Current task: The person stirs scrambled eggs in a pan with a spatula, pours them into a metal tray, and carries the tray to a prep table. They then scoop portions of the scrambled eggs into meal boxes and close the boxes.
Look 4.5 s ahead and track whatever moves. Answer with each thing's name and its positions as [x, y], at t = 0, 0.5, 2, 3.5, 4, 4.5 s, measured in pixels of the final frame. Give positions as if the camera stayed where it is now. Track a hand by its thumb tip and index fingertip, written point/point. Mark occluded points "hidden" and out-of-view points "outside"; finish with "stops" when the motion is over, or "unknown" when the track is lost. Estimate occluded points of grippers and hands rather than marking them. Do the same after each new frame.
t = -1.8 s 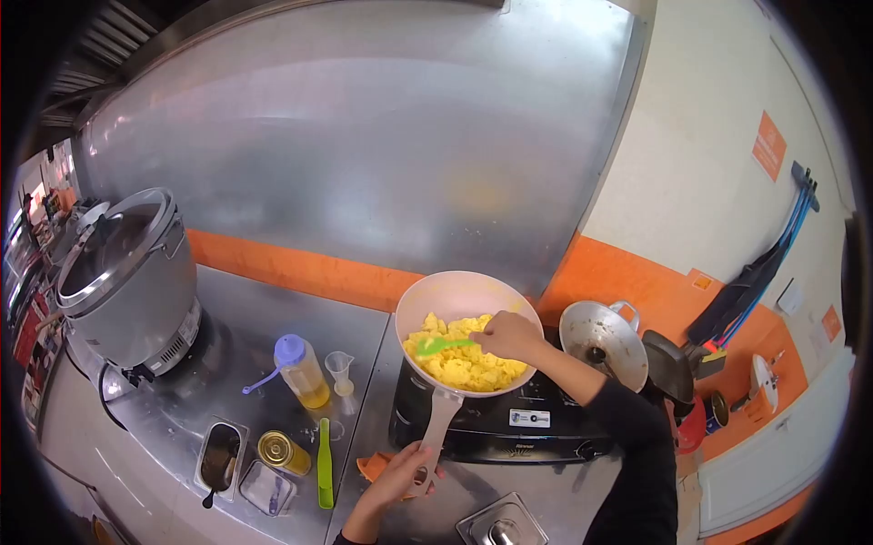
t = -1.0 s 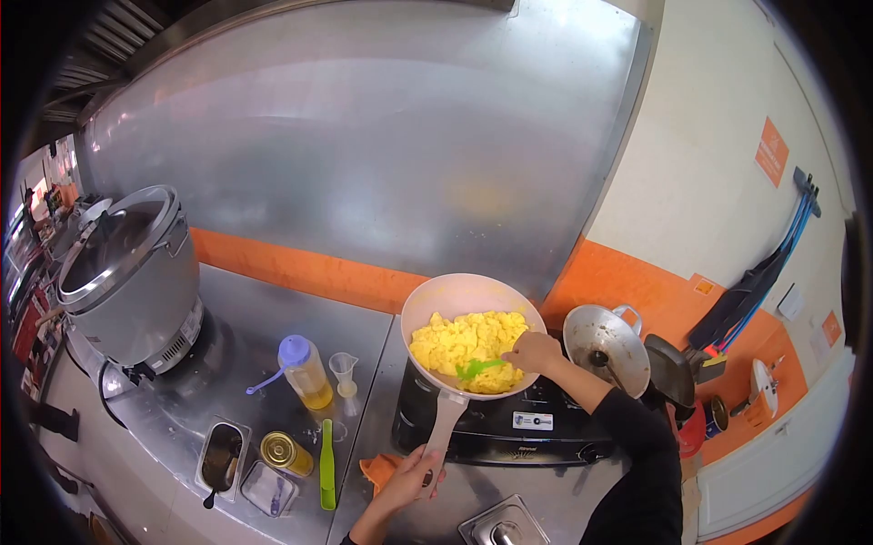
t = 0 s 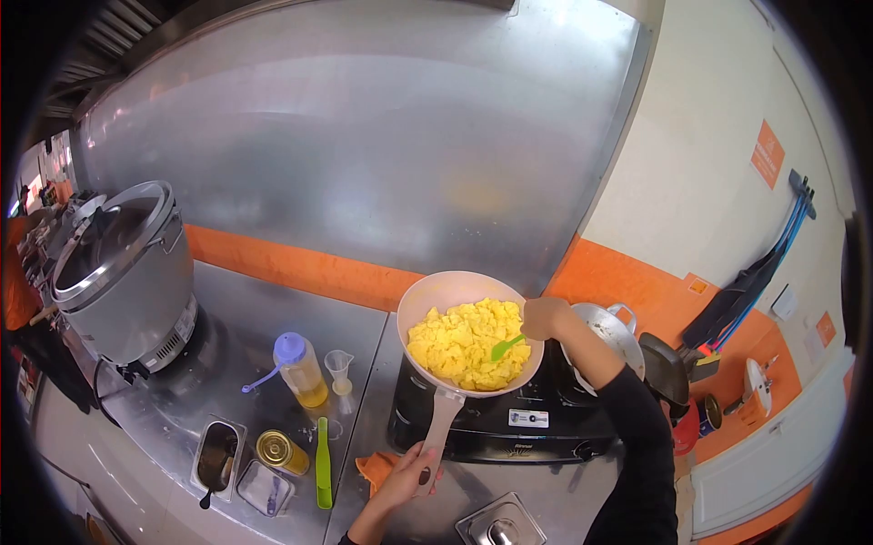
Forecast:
small green spatula: [509, 345] [430, 339] [452, 327] [446, 321] [538, 333] [473, 353]
right hand: [525, 330]/[534, 326] [450, 351]/[455, 352] [477, 320]/[481, 320] [465, 327]/[470, 328] [550, 317]/[563, 311] [486, 347]/[493, 344]

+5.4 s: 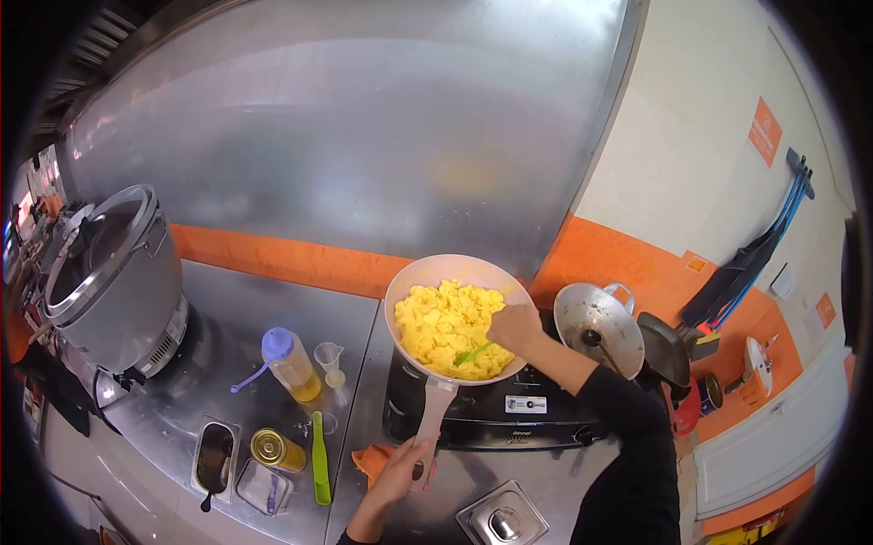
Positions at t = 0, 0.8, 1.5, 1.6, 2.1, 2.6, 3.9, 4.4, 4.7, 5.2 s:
pink frying pan with scrambled eggs: [461, 320] [467, 318] [471, 318] [471, 319] [474, 319] [482, 321] [479, 317] [474, 318] stops
small green spatula: [473, 353] [516, 349] [505, 325] [500, 336] [503, 338] [509, 347] [481, 288] [468, 342] [454, 345] [483, 355]
right hand: [496, 329]/[503, 330] [532, 322]/[534, 322] [530, 294]/[532, 297] [523, 311]/[524, 313] [521, 304]/[523, 308] [531, 322]/[530, 324] [497, 276]/[500, 279] [490, 331]/[493, 327] [486, 332]/[488, 334] [512, 322]/[516, 323]

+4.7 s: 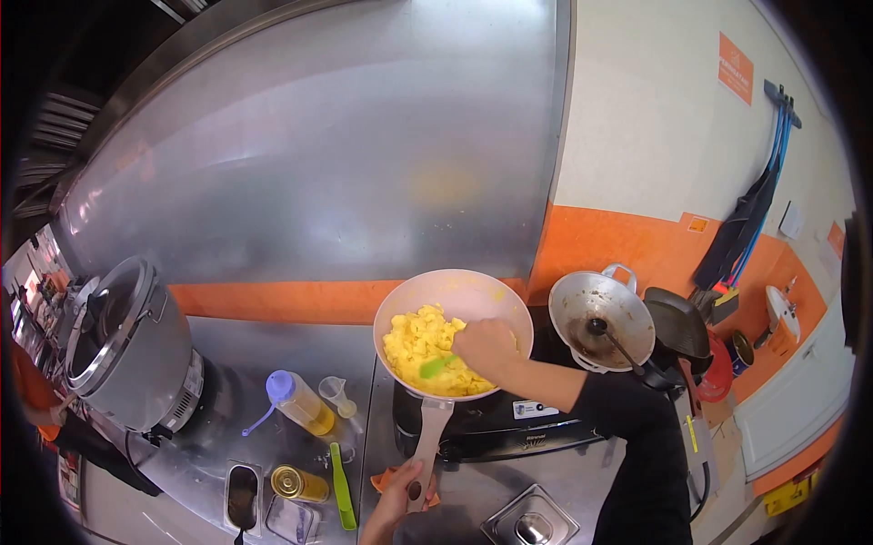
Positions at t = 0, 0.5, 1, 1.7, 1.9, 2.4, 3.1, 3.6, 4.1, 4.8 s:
pink frying pan with scrambled eggs: [453, 335] [449, 337] [450, 337] [447, 337] [448, 338] [443, 338] [436, 340] [427, 339] stops
small green spatula: [438, 364] [473, 369] [495, 369] [494, 370] [492, 359] [434, 384] [451, 318] [444, 317] [437, 317] [460, 317]
right hand: [469, 346]/[471, 347] [497, 330]/[502, 330] [517, 348]/[521, 351] [510, 340]/[514, 339] [511, 330]/[518, 328] [455, 377]/[464, 372] [475, 325]/[479, 326] [449, 362]/[451, 360] [458, 330]/[462, 333] [487, 305]/[492, 309]

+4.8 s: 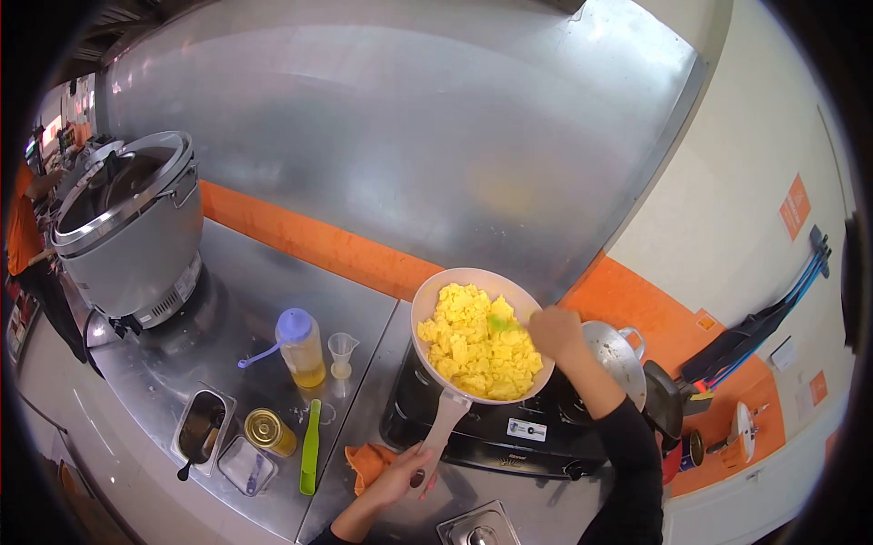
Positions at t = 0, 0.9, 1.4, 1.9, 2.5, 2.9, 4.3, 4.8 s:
small green spatula: [506, 324] [481, 343] [481, 337] [525, 294] [478, 337] [459, 343] [486, 358] [510, 320]
right hand: [535, 323]/[537, 328] [513, 347]/[516, 349] [509, 342]/[515, 345] [544, 285]/[547, 287] [522, 334]/[512, 326] [508, 340]/[510, 342] [510, 346]/[518, 348] [540, 298]/[547, 304]

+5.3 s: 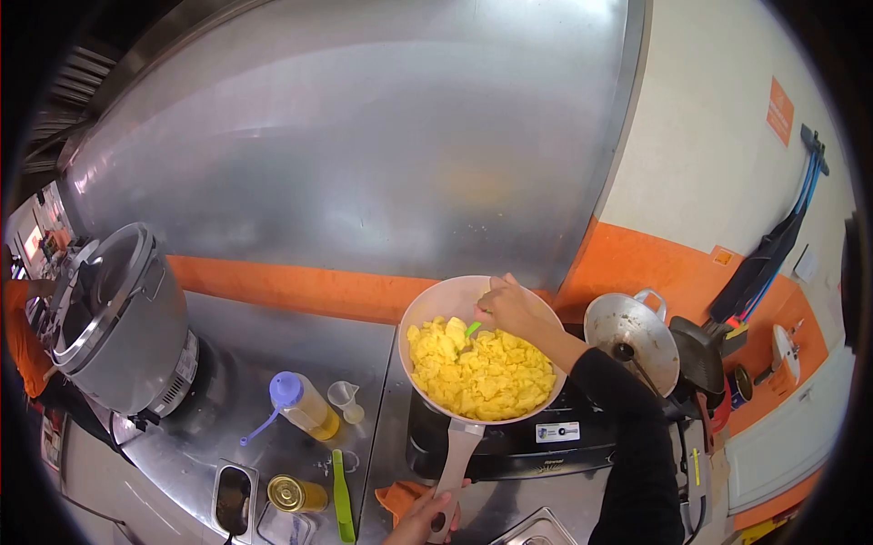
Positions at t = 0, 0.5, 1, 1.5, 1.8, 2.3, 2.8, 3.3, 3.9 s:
small green spatula: [473, 328] [500, 312] [452, 335] [495, 369] [477, 373] [438, 403] [474, 305] [492, 347] [563, 318]
right hand: [479, 312]/[491, 315] [520, 287]/[526, 290] [474, 327]/[483, 325] [539, 374]/[541, 369] [508, 362]/[512, 368] [464, 393]/[472, 391] [495, 311]/[497, 315] [516, 336]/[519, 338] [585, 303]/[590, 304]

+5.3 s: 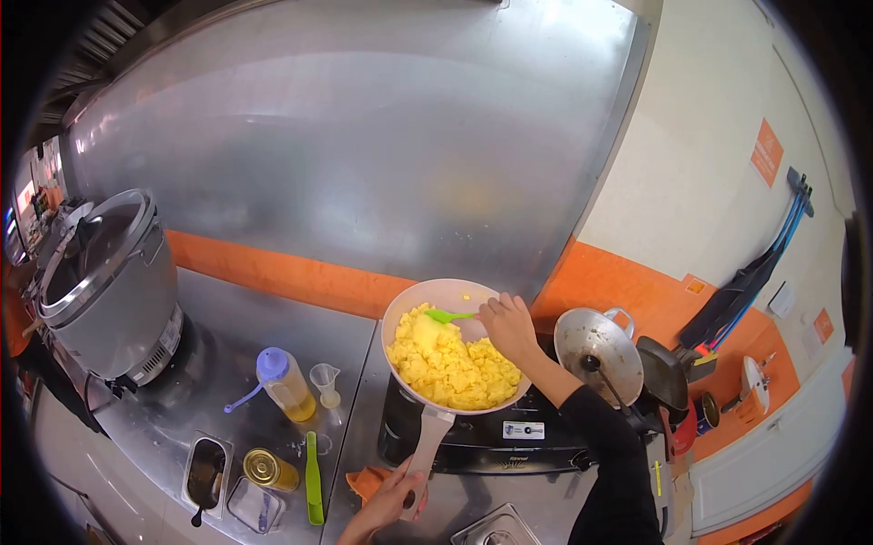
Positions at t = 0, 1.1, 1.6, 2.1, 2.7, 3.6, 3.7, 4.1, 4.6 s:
small green spatula: [452, 316] [467, 347] [470, 347] [512, 352] [468, 392] [510, 380] [523, 348] [502, 385] [467, 357]
right hand: [484, 318]/[486, 319] [496, 336]/[499, 339] [499, 324]/[508, 327] [518, 336]/[529, 340] [478, 368]/[486, 372] [525, 353]/[530, 356] [537, 322]/[544, 325] [510, 384]/[522, 383] [492, 360]/[497, 361]

